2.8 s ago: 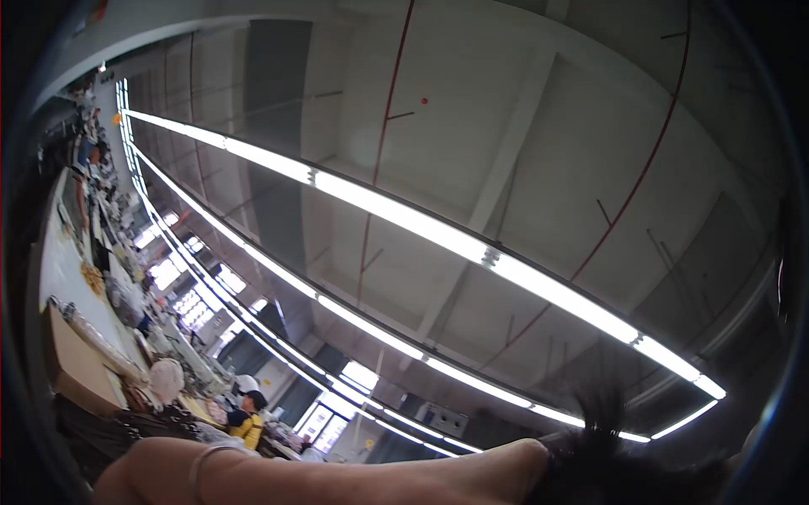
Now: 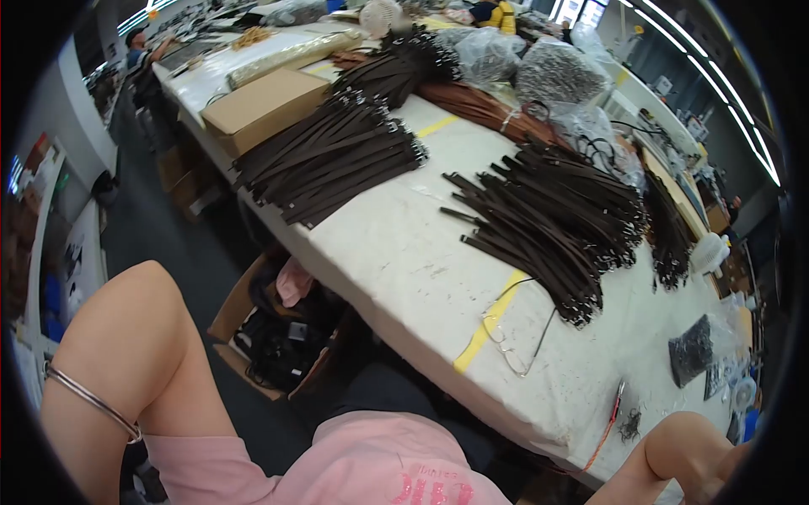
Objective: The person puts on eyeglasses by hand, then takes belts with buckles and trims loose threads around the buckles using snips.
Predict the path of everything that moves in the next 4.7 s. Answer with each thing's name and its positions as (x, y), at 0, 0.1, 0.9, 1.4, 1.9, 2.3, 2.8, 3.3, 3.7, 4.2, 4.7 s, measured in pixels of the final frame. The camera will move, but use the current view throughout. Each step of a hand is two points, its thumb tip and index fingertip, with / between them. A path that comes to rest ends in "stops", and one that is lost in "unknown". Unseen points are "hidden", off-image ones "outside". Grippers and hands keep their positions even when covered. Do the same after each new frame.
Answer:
metal-framed eyeglasses: (504, 343) (504, 343) (504, 343) (504, 343) (504, 343) (504, 343) (504, 343) (506, 350) (551, 346) (565, 395) (579, 438)

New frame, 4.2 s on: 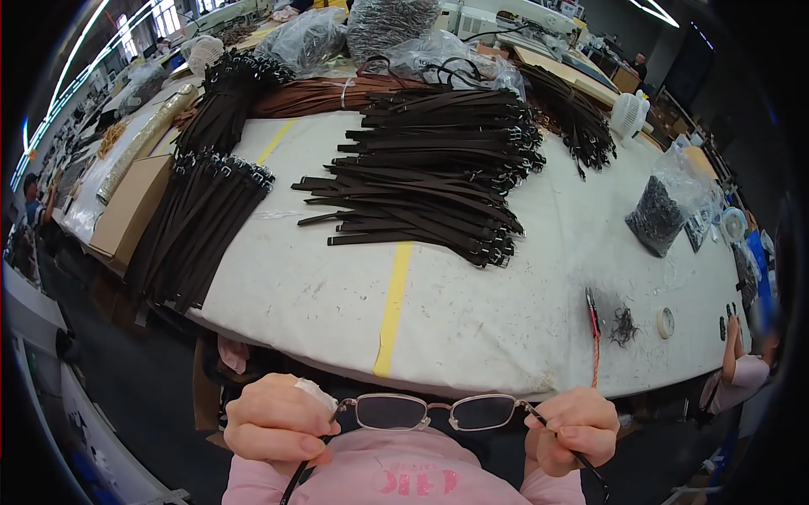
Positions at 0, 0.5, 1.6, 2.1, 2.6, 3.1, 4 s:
metal-framed eyeglasses: (439, 408) (458, 469) hidden hidden hidden hidden hidden
red-handled thread snips: (593, 313) (593, 313) (593, 313) (593, 313) (593, 313) (593, 309) (542, 313)
left hand: (349, 461)/(315, 446) outside outside outside outside (393, 223)/(400, 210) (456, 314)/(457, 310)
right hand: (538, 450)/(560, 434) outside/(610, 494) unknown

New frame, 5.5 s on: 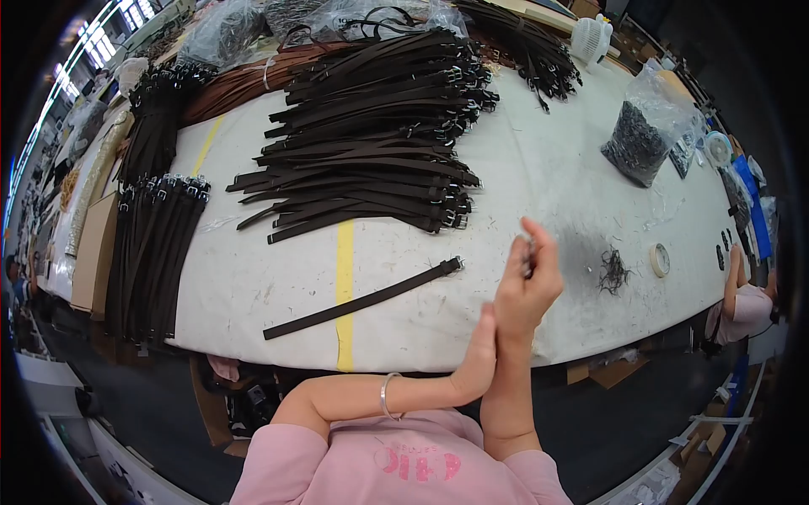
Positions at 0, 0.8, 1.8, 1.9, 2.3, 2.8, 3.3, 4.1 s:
red-handled thread snips: (528, 259) (509, 312) (495, 292) (493, 291) (480, 282) (469, 287) (465, 286) (465, 269)
dark brown belt with buckle: (364, 302) (364, 302) (441, 269) (450, 265) (451, 266) (453, 270) (452, 275) (454, 269)
left hand: (533, 338)/(521, 303) (534, 381)/(544, 350) (448, 299)/(432, 256) (457, 287)/(436, 259) (455, 278)/(442, 266) (448, 270)/(449, 263) (446, 265)/(447, 266) (451, 254)/(450, 254)
right hand: (516, 247)/(523, 222) (500, 311)/(474, 297) (492, 303)/(497, 289) (491, 302)/(496, 288) (478, 295)/(485, 280) (471, 299)/(480, 283) (468, 297)/(474, 287) (471, 282)/(478, 274)

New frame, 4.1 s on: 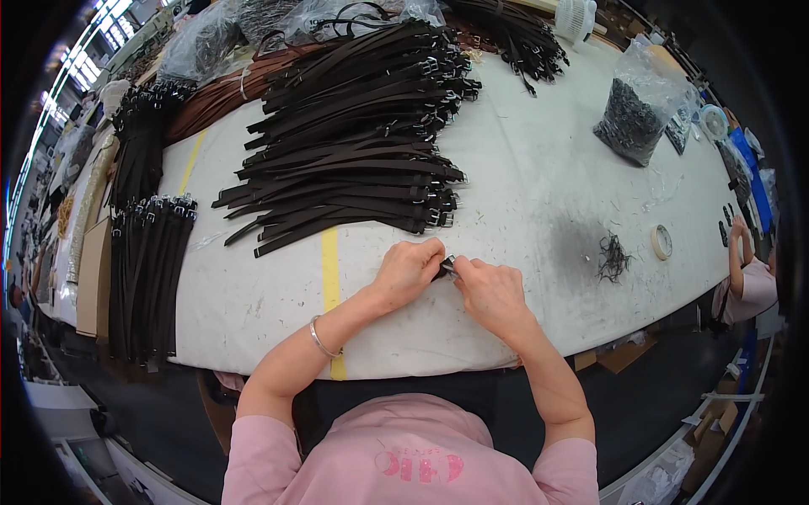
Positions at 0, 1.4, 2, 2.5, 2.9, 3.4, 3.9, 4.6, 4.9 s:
red-handled thread snips: (454, 269) (445, 285) (439, 280) (439, 277) (440, 282) (438, 279) (440, 265) (445, 274) (448, 270)
dark brown belt with buckle: (441, 270) (432, 271) (429, 269) (427, 270) (427, 271) (425, 273) (405, 281) (419, 293) (419, 293)
left hand: (437, 255)/(436, 255) (423, 273)/(425, 268) (417, 272)/(420, 267) (415, 272)/(418, 267) (413, 268)/(417, 263) (416, 268)/(418, 264) (405, 259)/(402, 261) (401, 311)/(400, 307) (400, 321)/(402, 316)
right hand: (460, 283)/(466, 274) (447, 297)/(456, 290) (441, 292)/(452, 287) (440, 292)/(451, 286) (441, 295)/(452, 286) (441, 293)/(450, 283) (441, 274)/(444, 257) (438, 285)/(445, 273) (441, 277)/(449, 275)

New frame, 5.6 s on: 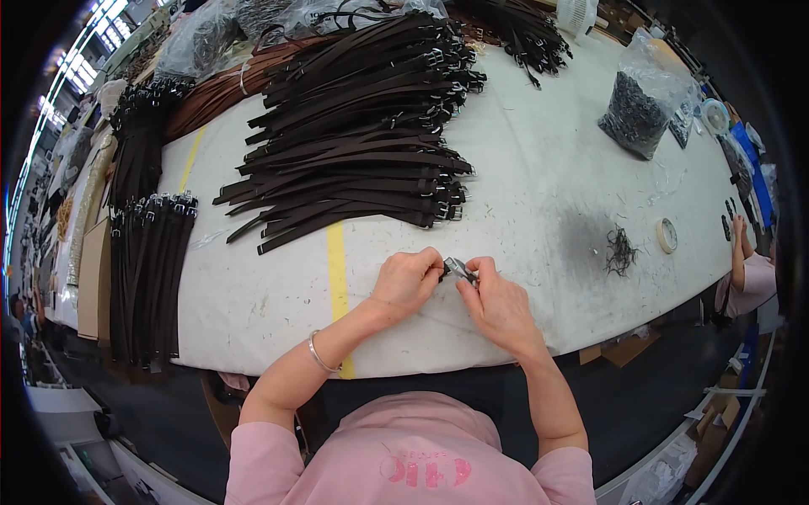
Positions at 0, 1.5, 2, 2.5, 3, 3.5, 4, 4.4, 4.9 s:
red-handled thread snips: (463, 271) (449, 281) (449, 282) (451, 283) (449, 277) (450, 278) (451, 282) (444, 286) (441, 287)
dark brown belt with buckle: (442, 273) (434, 276) (434, 277) (434, 277) (429, 281) stops
left hand: (438, 269)/(437, 267) (431, 267)/(429, 273) (429, 270)/(427, 275) (430, 267)/(429, 274) (426, 275)/(422, 276) (420, 283)/(427, 266) (421, 278)/(422, 275) stops
right hand: (462, 285)/(475, 272) (452, 294)/(465, 287) (450, 295)/(464, 288) (452, 294)/(466, 286) (453, 290)/(466, 283) (453, 290)/(464, 283) (454, 293)/(466, 287) (447, 297)/(460, 290) (446, 295)/(457, 292)

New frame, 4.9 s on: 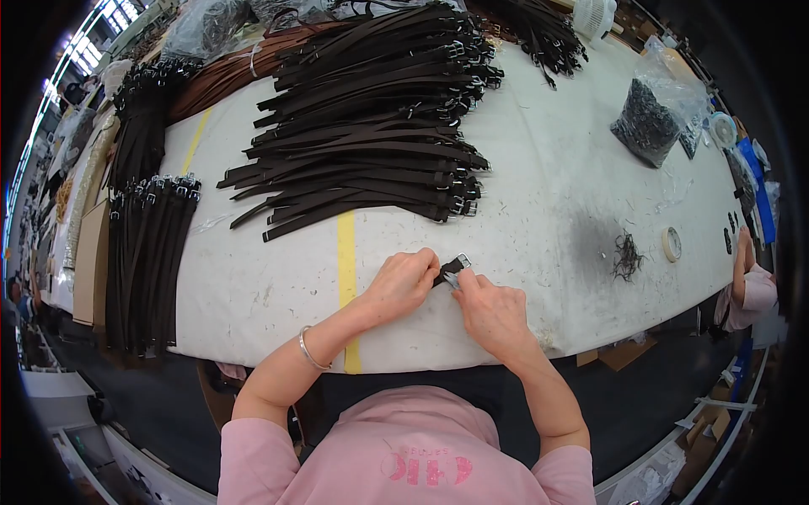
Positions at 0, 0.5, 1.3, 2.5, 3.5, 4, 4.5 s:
red-handled thread snips: (454, 283) (453, 284) (451, 285) (455, 277) (477, 277) (462, 265) (469, 263)
dark brown belt with buckle: (440, 275) (439, 276) (438, 276) (436, 280) (383, 311) (384, 304) (380, 297)
left hand: (434, 270)/(431, 270) (432, 270)/(431, 270) (433, 268)/(431, 270) (434, 265)/(434, 267) (421, 236)/(418, 244) (427, 260)/(427, 260) (424, 245)/(419, 252)
right hand: (459, 292)/(470, 289) (458, 294)/(470, 290) (453, 296)/(467, 289) (459, 289)/(470, 285) (476, 290)/(484, 281) (456, 280)/(459, 263) (456, 272)/(457, 262)

